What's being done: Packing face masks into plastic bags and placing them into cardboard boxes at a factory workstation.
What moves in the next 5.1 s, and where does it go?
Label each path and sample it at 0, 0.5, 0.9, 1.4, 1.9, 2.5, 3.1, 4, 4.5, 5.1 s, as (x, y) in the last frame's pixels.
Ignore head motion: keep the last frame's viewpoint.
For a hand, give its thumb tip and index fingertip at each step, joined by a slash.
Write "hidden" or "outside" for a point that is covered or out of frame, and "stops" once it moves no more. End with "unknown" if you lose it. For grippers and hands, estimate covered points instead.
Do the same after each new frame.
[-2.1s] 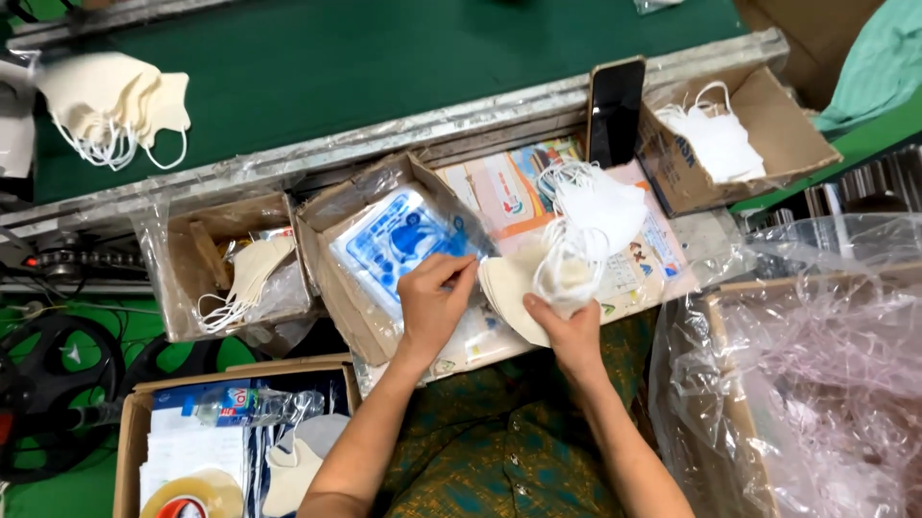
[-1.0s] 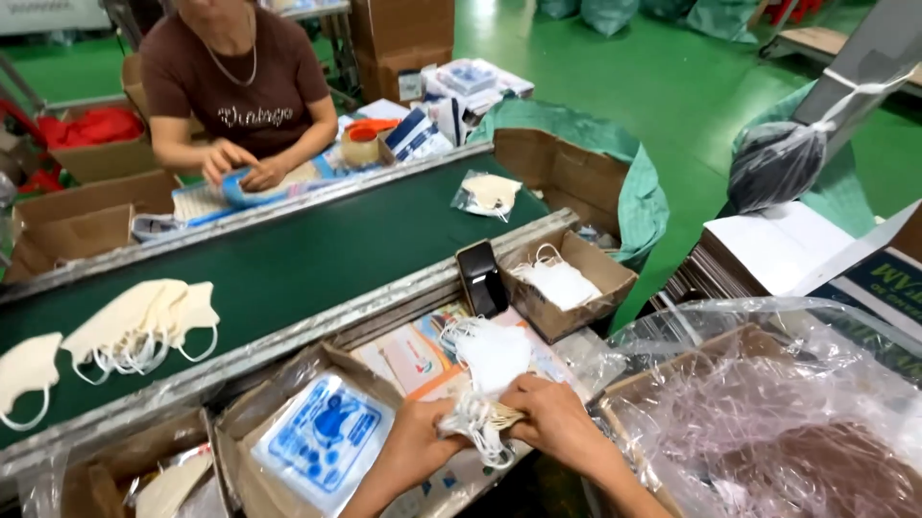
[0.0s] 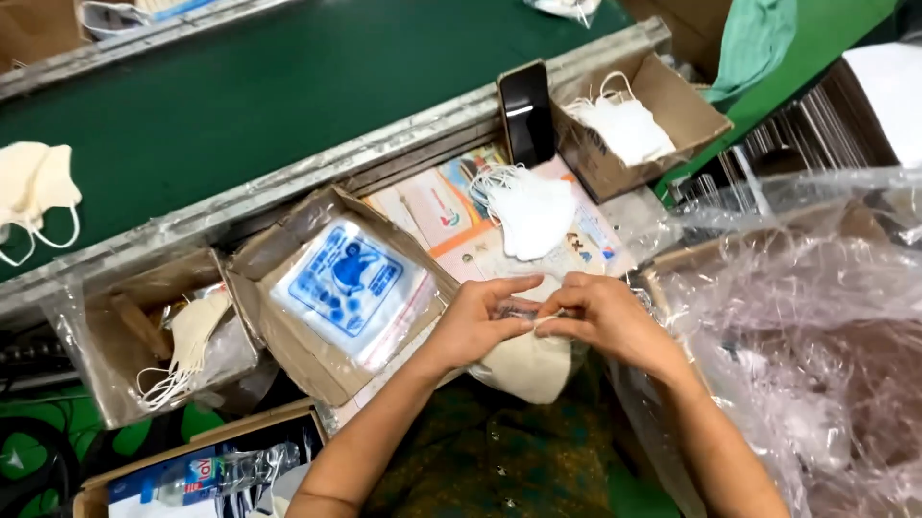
stack of cream face masks: (524, 360) (549, 361) (540, 336) (547, 322) (552, 360) (534, 351) outside hidden hidden hidden
clear plastic bag: (524, 351) (547, 351) (537, 329) (545, 313) (547, 351) (533, 342) outside hidden hidden hidden
stack of cream face masks: (35, 183) (35, 183) (35, 183) (35, 183) (35, 183) (35, 183) (35, 183) (35, 183) (35, 183) (135, 110)
bunch of white face masks: (625, 127) (625, 127) (625, 127) (625, 127) (625, 127) (625, 127) (625, 127) (616, 101) (628, 102) (603, 127)
left hand: (528, 322)/(540, 276) (540, 329)/(550, 271) (527, 318)/(517, 249) (528, 305)/(520, 245) (487, 311)/(511, 291) (487, 305)/(479, 303) (405, 259)/(388, 232) (457, 308)/(455, 287) (434, 265)/(430, 245) (196, 139)/(132, 106)
right hand: (548, 327)/(549, 309) (561, 279)/(561, 263) (833, 284)/(831, 286) (694, 318)/(701, 272) (616, 319)/(593, 296) (590, 318)/(616, 323) (620, 43)/(636, 5) (612, 128)/(626, 108) (642, 133)/(632, 121) (639, 142)/(617, 133)

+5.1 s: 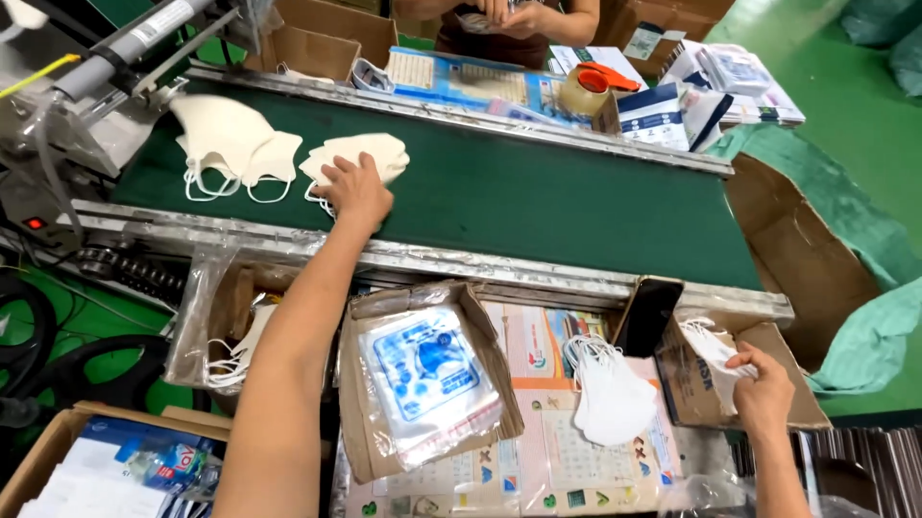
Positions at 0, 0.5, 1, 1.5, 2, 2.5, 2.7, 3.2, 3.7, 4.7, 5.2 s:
stack of cream face masks: (357, 158) (557, 380) (693, 456) (626, 473) (590, 498) outside (577, 498) (603, 507) (584, 481) (595, 516) outside
clear plastic bag: hidden hidden hidden hidden hidden hidden (450, 389) (458, 392) (538, 450) (574, 498) (567, 510)
bunch of white face masks: (717, 353) (746, 383) stops
left hand: (389, 199)/(362, 157) (516, 383)/(529, 361) (532, 452)/(537, 417) (573, 496)/(576, 458) outside/(583, 468) outside (537, 472)/(543, 457) (483, 391)/(482, 389) (536, 456)/(537, 413) outside/(592, 493) (568, 494)/(580, 469)
right hand: (749, 384)/(730, 365) (604, 386)/(610, 332) (680, 457)/(689, 443) (641, 489)/(710, 458) (577, 507)/(587, 472) outside/(596, 457) outside/(558, 493) (577, 516)/(597, 478) (567, 487)/(576, 465) (589, 513)/(588, 494) (588, 517)/(594, 502)

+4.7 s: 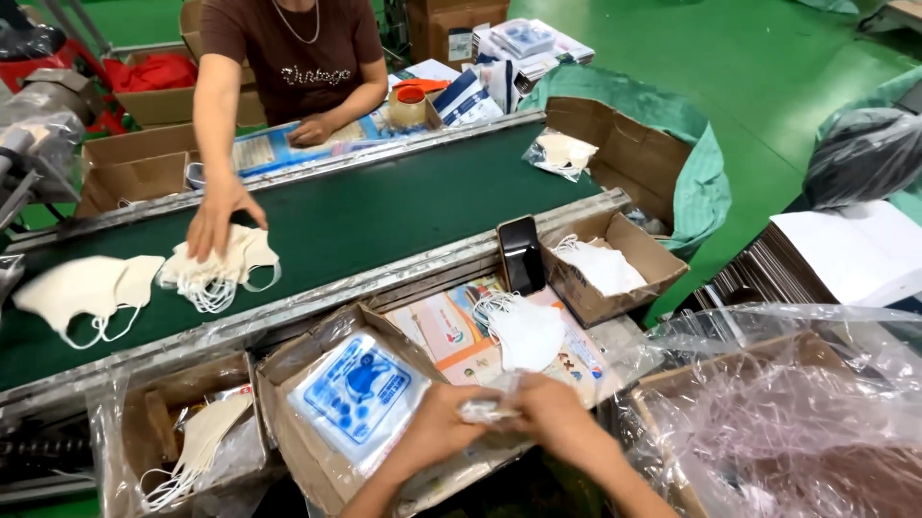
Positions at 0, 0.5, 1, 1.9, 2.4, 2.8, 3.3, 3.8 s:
stack of cream face masks: (490, 413) (494, 433) (511, 456) (521, 470) (523, 435) (530, 473) outside (492, 426)
clear plastic bag: (487, 414) (489, 428) (498, 435) (511, 448) (517, 417) (520, 454) (545, 511) (484, 414)
left hand: (497, 430)/(498, 402) (489, 417)/(493, 393) (491, 418)/(496, 375) (498, 427)/(494, 366) (502, 404)/(493, 348) (491, 418)/(498, 375) (468, 419)/(480, 424) (431, 376)/(417, 352)
right hand: (509, 421)/(503, 408) (504, 423)/(508, 410) (526, 397)/(524, 385) (726, 376)/(721, 382) (727, 425)/(728, 399) (576, 416)/(557, 399) (618, 442)/(601, 450) (532, 367)/(551, 373)

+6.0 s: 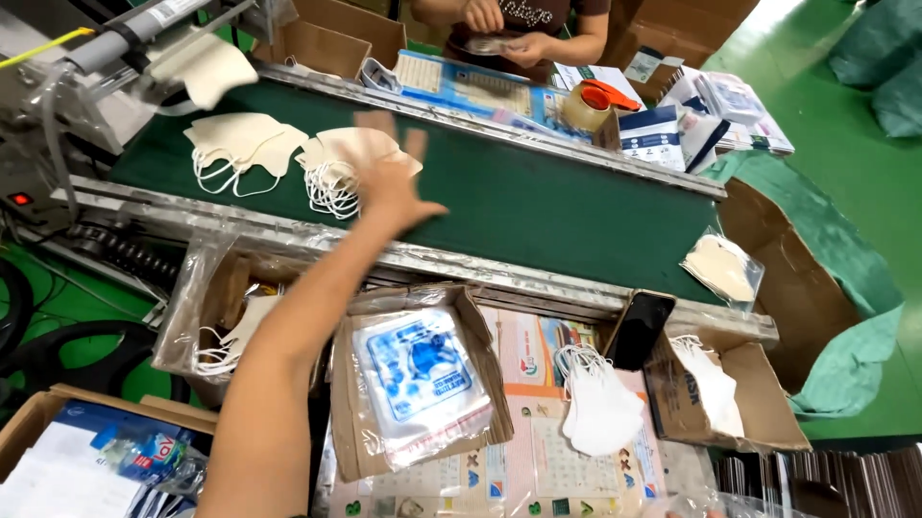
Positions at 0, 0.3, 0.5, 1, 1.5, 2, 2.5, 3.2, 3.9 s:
stack of cream face masks: (353, 158) (358, 160) (465, 215) outside (615, 505) outside outside outside (617, 503)
clear plastic bag: hidden hidden hidden hidden hidden (456, 413) (456, 413) (447, 394) (581, 474)
left hand: (446, 214)/(419, 139) (373, 194)/(365, 156) (441, 237)/(449, 211) (530, 431)/(552, 413) outside/(564, 481) outside/(562, 472) outside (466, 406)/(463, 406) (556, 469)/(563, 426)

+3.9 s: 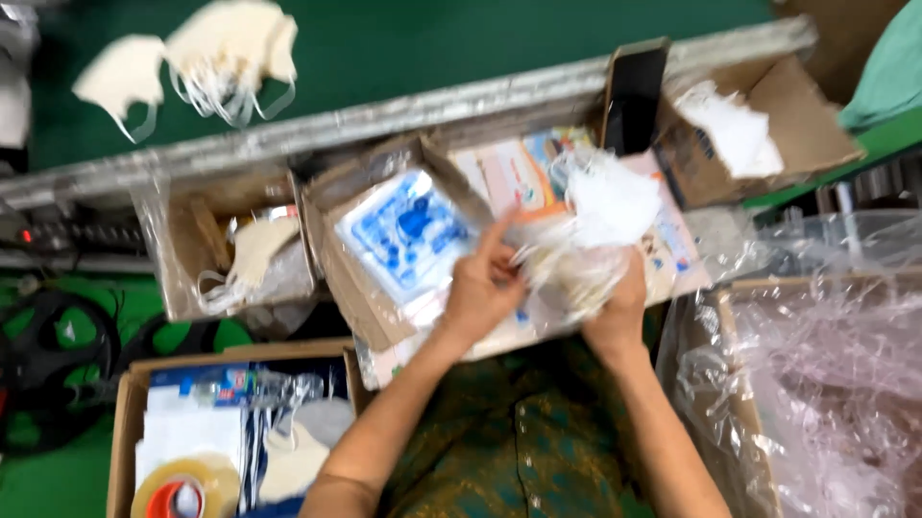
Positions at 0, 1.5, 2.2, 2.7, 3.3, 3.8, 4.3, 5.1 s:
stack of cream face masks: (573, 273) (640, 360) (613, 334) (618, 356) (598, 360) (584, 80) outside outside
clear plastic bag: (526, 259) (630, 340) (609, 324) (615, 345) (591, 353) (585, 74) outside outside
stack of cream face masks: (122, 75) (122, 75) (122, 75) (122, 75) (122, 75) (122, 75) (122, 75) outside
left hand: (527, 268)/(520, 227) (596, 313)/(604, 241) (581, 313)/(580, 244) (574, 322)/(596, 274) (544, 287)/(542, 295) (406, 191)/(392, 155) (331, 102)/(305, 67) (247, 45)/outside
right hand: (567, 273)/(577, 255) (644, 280)/(651, 263) (904, 417)/(904, 412) (666, 336)/(649, 306) (699, 333)/(690, 341) (673, 124)/(687, 109) (574, 237)/(569, 231) (564, 249)/(555, 257)

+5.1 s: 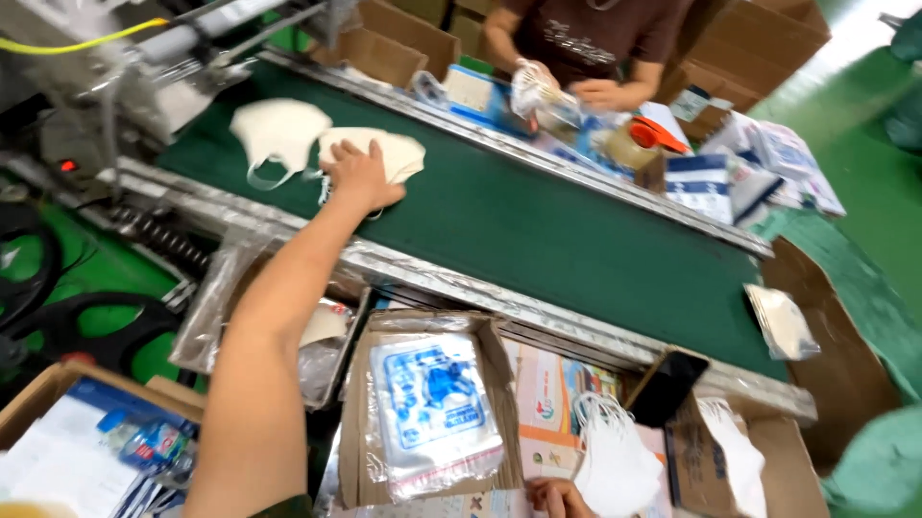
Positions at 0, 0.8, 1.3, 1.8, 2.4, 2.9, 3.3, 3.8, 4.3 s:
stack of cream face masks: (375, 155) outside outside outside outside outside outside outside outside
clear plastic bag: hidden (451, 451) (451, 451) (451, 451) (451, 451) (447, 429) (455, 438) (523, 506) outside
left hand: (398, 194)/(377, 140) (541, 501)/(552, 449) outside outside outside (467, 467)/(463, 454) (480, 444)/(480, 439) (527, 514)/(537, 472) outside
right hand: (554, 487)/(542, 490) outside outside outside outside outside outside outside outside

